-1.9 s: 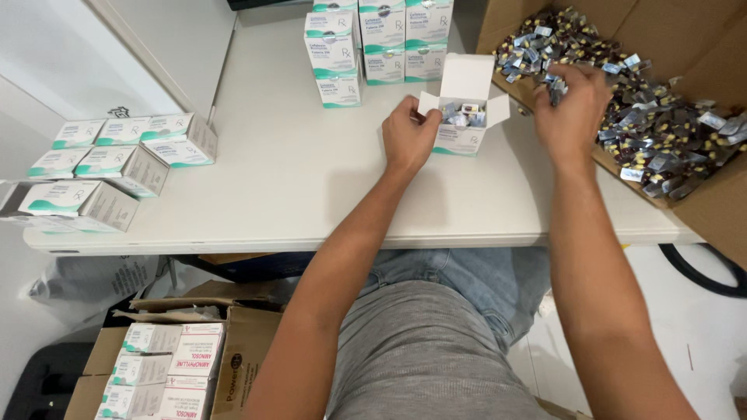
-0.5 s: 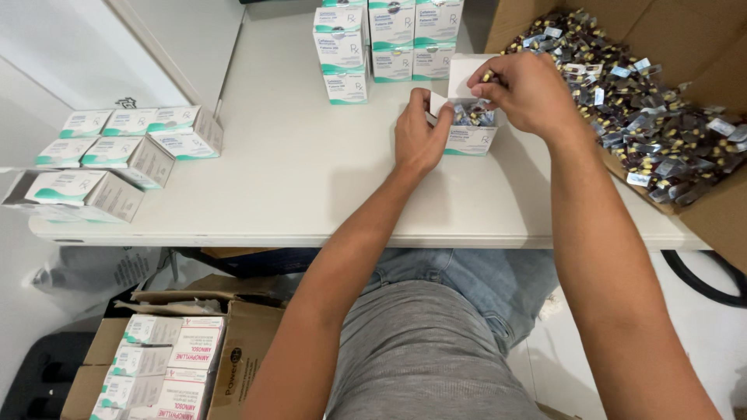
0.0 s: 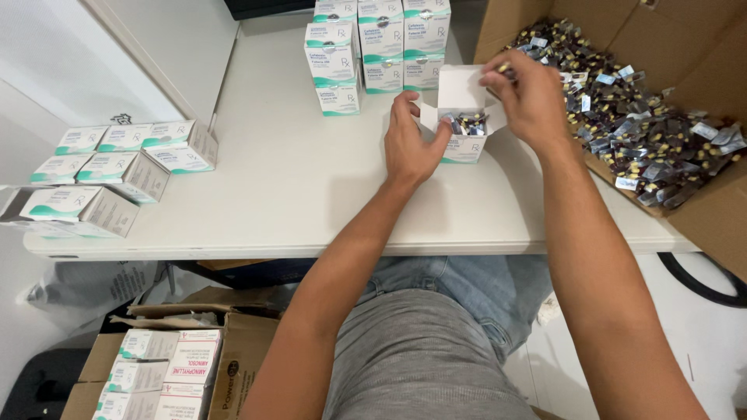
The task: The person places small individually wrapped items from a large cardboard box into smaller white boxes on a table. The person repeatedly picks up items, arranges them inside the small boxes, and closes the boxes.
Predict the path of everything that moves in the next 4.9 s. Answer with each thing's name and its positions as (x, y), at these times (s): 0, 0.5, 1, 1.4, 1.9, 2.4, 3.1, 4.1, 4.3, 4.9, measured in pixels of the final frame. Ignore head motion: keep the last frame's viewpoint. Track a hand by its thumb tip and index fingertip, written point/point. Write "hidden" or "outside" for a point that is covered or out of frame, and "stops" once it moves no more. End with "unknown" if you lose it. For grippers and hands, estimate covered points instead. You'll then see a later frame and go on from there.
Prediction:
white and green medicine box: (463, 131) (462, 133) (462, 124) (463, 127) (461, 134) (446, 117) (442, 120) stops
small bunch of wrapped capsules: (502, 72) (462, 122) hidden hidden hidden hidden hidden hidden hidden hidden
foil-wrapped capsule: hidden hidden (547, 110) (507, 70) (457, 105) hidden hidden hidden hidden hidden
left hand: (444, 120)/(416, 98) (453, 134)/(446, 111) (463, 139)/(428, 84) (464, 142)/(423, 89) (465, 145)/(415, 84) (453, 133)/(420, 100) (436, 127)/(411, 91) (433, 117)/(433, 103) (426, 117)/(418, 84) (433, 114)/(438, 99)
right hand: (488, 76)/(488, 68) (479, 119)/(479, 111) (536, 126)/(547, 104) (510, 79)/(510, 63) (463, 103)/(462, 79) (489, 91)/(489, 66) (467, 108)/(487, 93) (465, 114)/(473, 96) (458, 117)/(458, 94) (456, 109)/(457, 95)

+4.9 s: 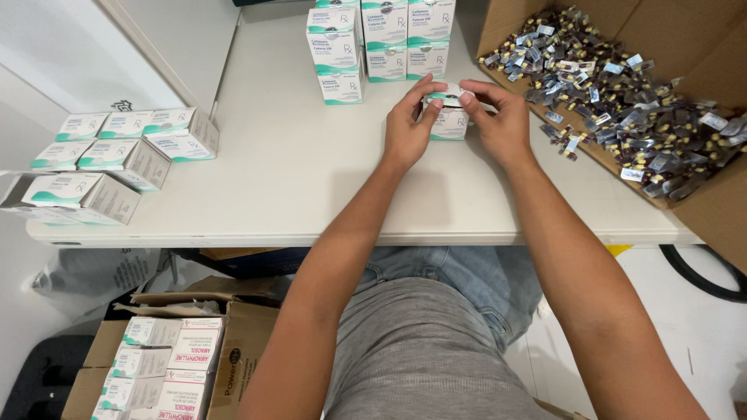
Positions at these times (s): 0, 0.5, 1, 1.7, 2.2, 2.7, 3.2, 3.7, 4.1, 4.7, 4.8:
white and green medicine box: (448, 114) (449, 108) (440, 103) (391, 75) stops
left hand: (438, 103)/(444, 88) (442, 110)/(443, 91) (442, 124)/(441, 91) (383, 86)/(391, 59) (350, 59)/(321, 22) (347, 71)/(296, 61) (357, 85)/(305, 74) (362, 90)/(310, 73) (367, 97)/(312, 72) stops
right hand: (462, 98)/(464, 84) (458, 103)/(463, 92) (458, 106)/(463, 88) (464, 98)/(467, 94) (461, 102)/(465, 96) (462, 106)/(465, 99) (462, 109)/(464, 103) (464, 115)/(464, 109) (453, 129)/(447, 121) (488, 131)/(477, 117) (490, 125)/(482, 108)

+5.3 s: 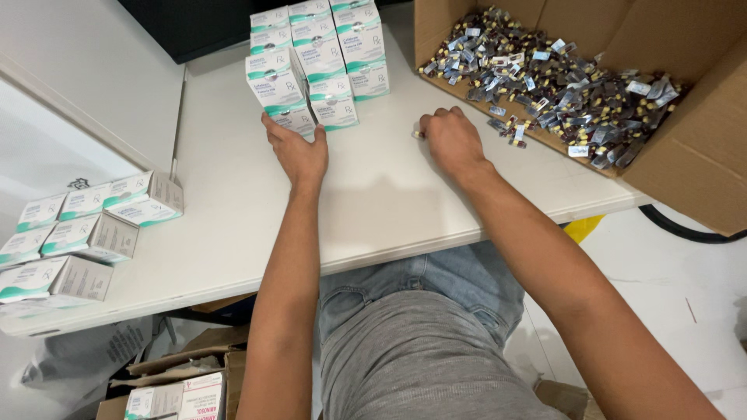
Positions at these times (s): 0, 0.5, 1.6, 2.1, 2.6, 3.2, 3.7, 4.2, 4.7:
foil-wrapped capsule: (418, 133) (418, 137) (497, 91) hidden hidden hidden hidden hidden hidden
few wrapped capsules: (511, 131) (511, 131) (511, 131) (493, 152) (492, 163) (479, 169) (520, 112) hidden hidden
left hand: (320, 129)/(261, 115) (320, 131)/(261, 115) (321, 132)/(262, 117) (323, 132)/(262, 115) (323, 132)/(262, 116) (320, 131)/(259, 116) (323, 133)/(262, 116) (324, 131)/(262, 113) (355, 126)/(298, 107)
right hand: (437, 135)/(426, 132) (453, 142)/(445, 138) (496, 102)/(493, 85) (512, 157)/(499, 147) (512, 122)/(501, 102) (475, 177)/(464, 166) (516, 123)/(505, 111) (523, 138)/(510, 121) (383, 207)/(374, 177)

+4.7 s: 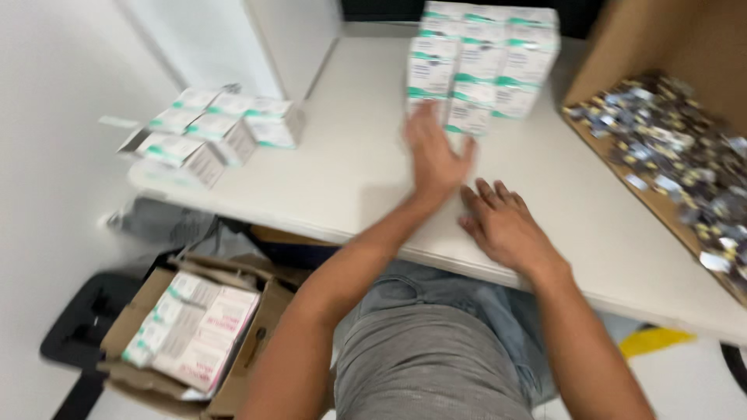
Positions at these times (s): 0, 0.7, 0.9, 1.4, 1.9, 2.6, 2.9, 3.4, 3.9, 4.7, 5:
white and green medicine box: (275, 123) (272, 105) (330, 129) (429, 183) (455, 196) (470, 192) (453, 189) (451, 192) (465, 199) (480, 196) (478, 194)
left hand: (472, 136)/(431, 99) (298, 123)/(277, 86) (348, 154)/(338, 127) (430, 184)/(423, 170) (452, 139)/(430, 124) (483, 217)/(437, 177) (463, 195)/(432, 169) (449, 190)/(432, 168) (440, 191)/(438, 171) (444, 188)/(451, 178) (442, 184)/(444, 170)
right hand: (466, 219)/(469, 189) (451, 202)/(446, 177) (444, 207)/(439, 179) (429, 211)/(444, 158) (455, 224)/(458, 185) (467, 211)/(508, 172) (468, 209)/(516, 169) (462, 218)/(483, 175) (469, 224)/(492, 184) (516, 194)/(538, 180) (511, 193)/(514, 188)

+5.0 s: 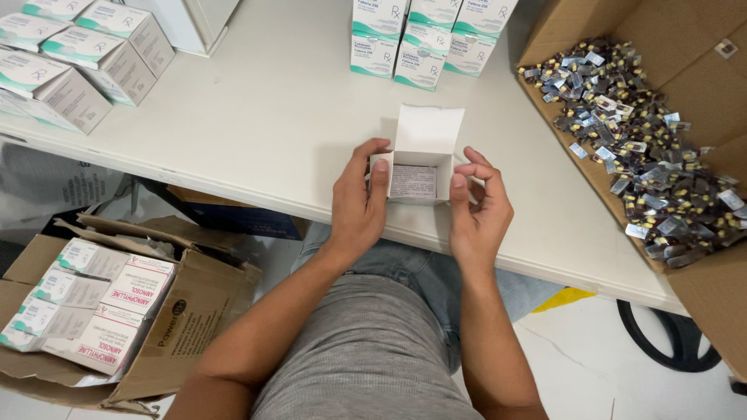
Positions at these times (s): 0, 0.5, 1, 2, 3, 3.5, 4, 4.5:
white and green medicine box: (420, 177) (429, 187) (444, 188) (434, 259) (471, 252) (515, 248) (524, 268) (531, 262)
left hand: (381, 160)/(386, 142) (399, 169)/(413, 142) (420, 157)/(423, 146) (420, 283)/(413, 220) (464, 273)/(453, 210) (497, 267)/(486, 205) (505, 289)/(510, 218) (511, 281)/(514, 205)
right hand: (457, 177)/(461, 171) (460, 185)/(466, 151) (473, 184)/(473, 176) (461, 219)/(475, 242) (505, 219)/(509, 233) (586, 182)/(593, 179) outside (699, 226)/(731, 214)

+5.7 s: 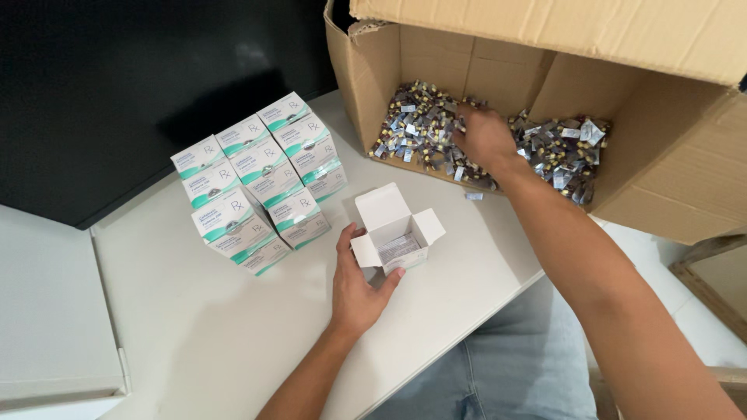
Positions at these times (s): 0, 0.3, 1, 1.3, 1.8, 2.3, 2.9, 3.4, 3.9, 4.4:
white and green medicine box: (397, 245) (399, 240) (402, 236) (402, 236) (411, 223) (410, 230) (417, 231) (418, 232) (500, 201) (500, 207)
handful of wrapped capsules: (463, 124) (463, 119) (409, 176) (439, 182) (456, 229) (463, 225) (460, 220) stops
left hand: (400, 271)/(349, 223) (402, 269)/(348, 222) (380, 196)/(364, 175) (397, 187)/(376, 163) (426, 224)/(409, 192) (415, 252)/(387, 196) (420, 256)/(398, 204) (397, 251)/(394, 209) (452, 211)/(417, 152) (431, 211)/(439, 206)
right hand: (456, 136)/(461, 116) (456, 130)/(455, 107) (401, 181)/(395, 172) (433, 185)/(427, 175) (446, 200)/(441, 184) (474, 206)/(481, 187) (462, 217)/(471, 205) (418, 224)/(430, 191) (493, 223)/(528, 197) (494, 231)/(526, 204)

